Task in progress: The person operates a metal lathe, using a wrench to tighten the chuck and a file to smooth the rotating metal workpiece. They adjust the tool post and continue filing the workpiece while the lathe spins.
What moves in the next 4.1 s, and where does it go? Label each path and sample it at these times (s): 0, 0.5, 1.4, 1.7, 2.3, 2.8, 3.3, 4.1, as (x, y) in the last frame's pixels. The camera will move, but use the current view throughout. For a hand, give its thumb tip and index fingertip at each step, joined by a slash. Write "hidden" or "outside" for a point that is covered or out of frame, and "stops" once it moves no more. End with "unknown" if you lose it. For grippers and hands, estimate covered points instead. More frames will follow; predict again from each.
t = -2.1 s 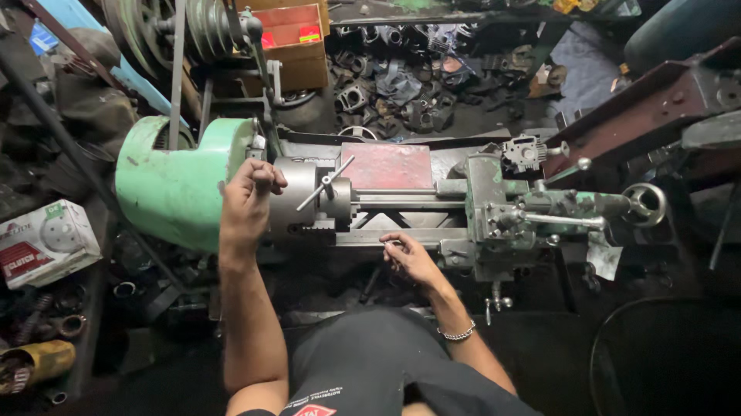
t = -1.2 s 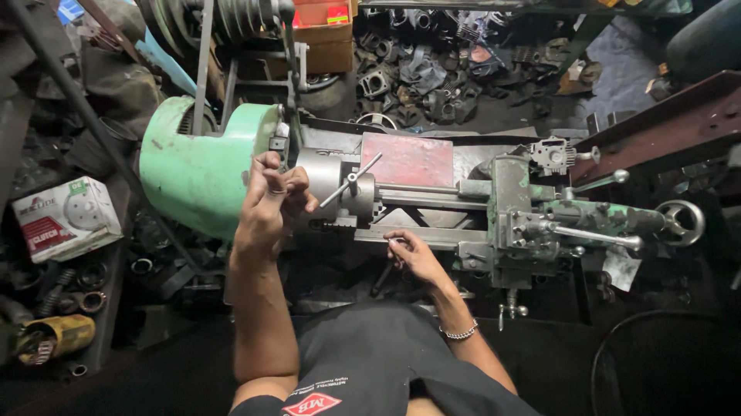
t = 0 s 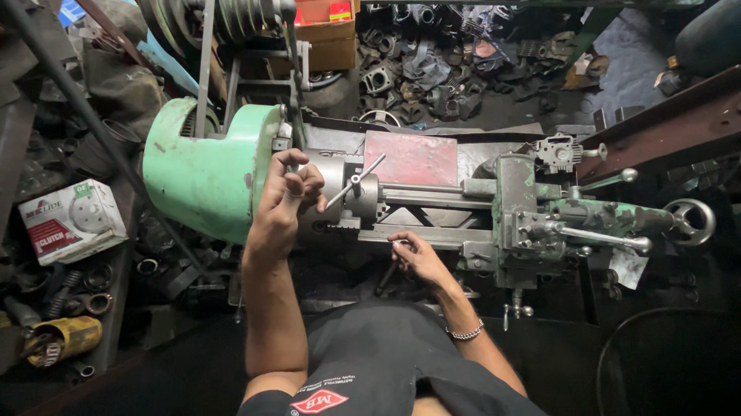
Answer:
small metal pin workpiece: (402, 242) (402, 241) (399, 241) (399, 242) (398, 242) (398, 242) (398, 241) (396, 201)
left hand: (292, 174)/(308, 160) (289, 173)/(306, 159) (271, 164)/(289, 168) (269, 166)/(287, 170) (272, 165)/(289, 169) (273, 164)/(279, 163) (280, 167)/(292, 168) (363, 178)/(354, 153)
right hand: (395, 247)/(390, 241) (395, 246)/(389, 241) (392, 246)/(386, 241) (392, 247)/(386, 242) (391, 247)/(385, 241) (391, 247)/(386, 242) (391, 247)/(386, 241) (401, 205)/(397, 197)

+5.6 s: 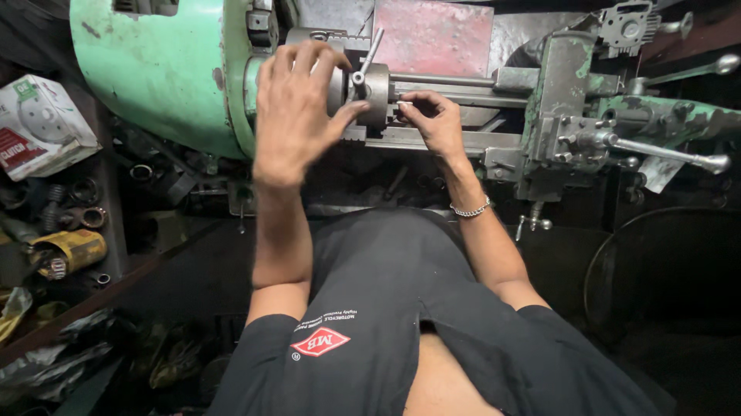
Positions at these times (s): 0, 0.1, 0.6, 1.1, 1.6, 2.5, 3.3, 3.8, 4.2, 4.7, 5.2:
T-handle chuck wrench: (359, 79) (359, 76) (387, 88) (360, 73) (363, 80) (368, 83) (374, 70) (375, 68) (359, 84) (354, 78) (348, 160)
left hand: (359, 107)/(339, 68) (356, 104)/(354, 60) (401, 101)/(397, 71) (376, 89)/(378, 72) (385, 90)/(366, 49) (385, 98)/(373, 75) (356, 102)/(386, 86) (381, 90)/(373, 55) (363, 97)/(357, 71) (363, 105)/(357, 82) (340, 171)/(336, 161)
right hand: (404, 107)/(404, 99) (404, 106)/(404, 98) (403, 108)/(402, 99) (402, 108)/(402, 100) (403, 108)/(403, 99) (401, 108)/(403, 99) (400, 108)/(404, 98) (407, 73)/(423, 36) (357, 105)/(328, 49) (357, 99)/(349, 49) (360, 159)/(347, 130)

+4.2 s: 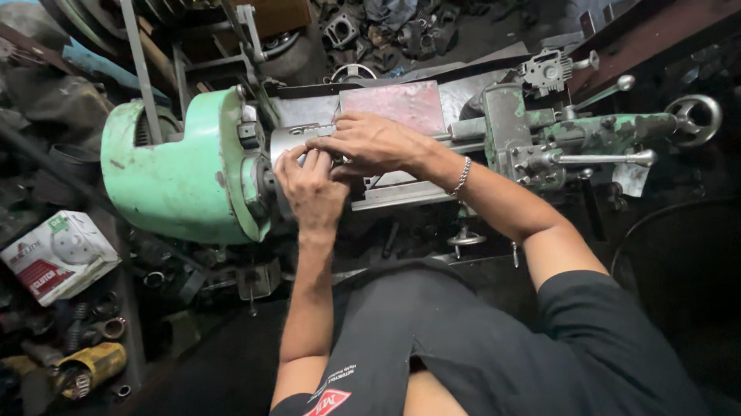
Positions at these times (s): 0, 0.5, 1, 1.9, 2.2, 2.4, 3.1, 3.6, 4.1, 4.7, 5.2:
T-handle chuck wrench: (333, 159) (329, 155) (338, 221) (359, 277) (362, 279) (369, 277) (384, 254) (399, 198) (403, 134) (384, 159) (385, 158)
left hand: (339, 169)/(330, 150) (341, 175)/(332, 158) (333, 233)/(327, 225) (276, 276)/(239, 267) (274, 268)/(239, 265) (270, 269)/(234, 265) (282, 186)/(269, 169) (296, 214)/(285, 217) (278, 266)/(265, 266) (276, 278)/(231, 270) (274, 270)/(233, 269)
right hand: (336, 176)/(305, 139) (335, 171)/(321, 136) (347, 218)/(331, 197) (364, 282)/(353, 276) (369, 283)/(358, 277) (373, 280)/(362, 273) (390, 258)/(376, 250) (403, 202)/(399, 201) (404, 145)/(399, 141) (389, 166)/(386, 157) (389, 169)/(387, 160)

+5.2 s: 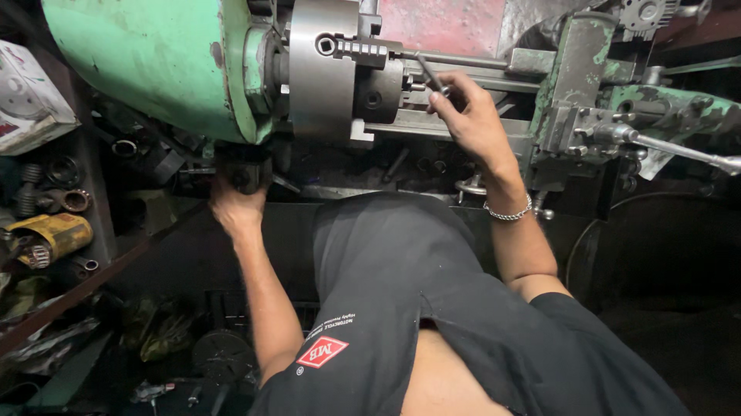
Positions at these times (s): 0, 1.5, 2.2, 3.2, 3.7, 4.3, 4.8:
T-handle chuck wrench: (433, 79) (455, 85) (382, 122) (382, 143) (375, 153) stops
round steel lathe chuck: (335, 72) (335, 69) (336, 56) (334, 67) stops
left hand: (266, 174)/(219, 163) (294, 134)/(285, 116) (369, 113)/(364, 90) (342, 159)/(368, 141) (340, 159)/(368, 141) (343, 158)/(369, 145) (350, 163)/(368, 148)
right hand: (434, 95)/(434, 82) (455, 104)/(458, 94) (411, 102)/(376, 74) (566, 68)/outside (566, 93)/outside (517, 68)/(628, 2) (409, 88)/(445, 29)

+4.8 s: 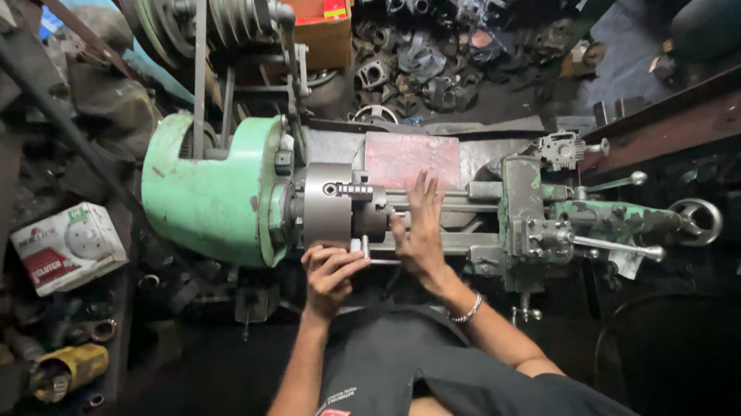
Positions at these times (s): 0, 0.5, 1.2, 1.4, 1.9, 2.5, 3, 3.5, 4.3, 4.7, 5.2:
T-handle chuck wrench: (368, 258) (368, 261) (370, 289) (369, 316) (362, 317) (354, 311) stops
left hand: (351, 274)/(365, 260) (350, 274)/(365, 260) (381, 304)/(374, 287) (371, 326)/(367, 315) (356, 318)/(358, 309) (350, 301)/(348, 299) (351, 280)/(346, 274) (347, 321)/(351, 319) (321, 323)/(315, 313) (316, 329)/(313, 322) (265, 312)/(222, 302)
right hand: (392, 215)/(411, 177) (391, 228)/(415, 187) (397, 279)/(398, 263) (384, 318)/(381, 301) (405, 328)/(397, 315) (391, 339)/(384, 323) (395, 334)/(388, 318) (409, 314)/(396, 280) (384, 270)/(383, 258) (385, 323)/(380, 322) (392, 320)/(392, 316)

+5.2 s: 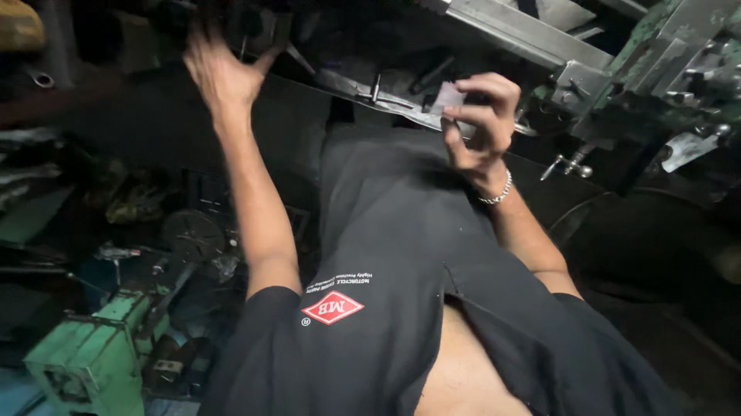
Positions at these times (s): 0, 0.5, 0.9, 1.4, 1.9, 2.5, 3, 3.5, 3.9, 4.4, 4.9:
gray sandpaper strip: (448, 99) (440, 83) (440, 86) outside outside stops
left hand: (267, 48)/(206, 6) (390, 101)/(389, 86) (429, 111)/(429, 92) (284, 28)/(273, 11) outside (270, 4)/outside (270, 5)/outside (270, 5)/outside (277, 5)/outside (271, 2)/outside (272, 1)/outside
right hand: (447, 115)/(452, 109) (444, 96)/(452, 75) (444, 108)/(450, 79) (531, 5)/outside outside stops

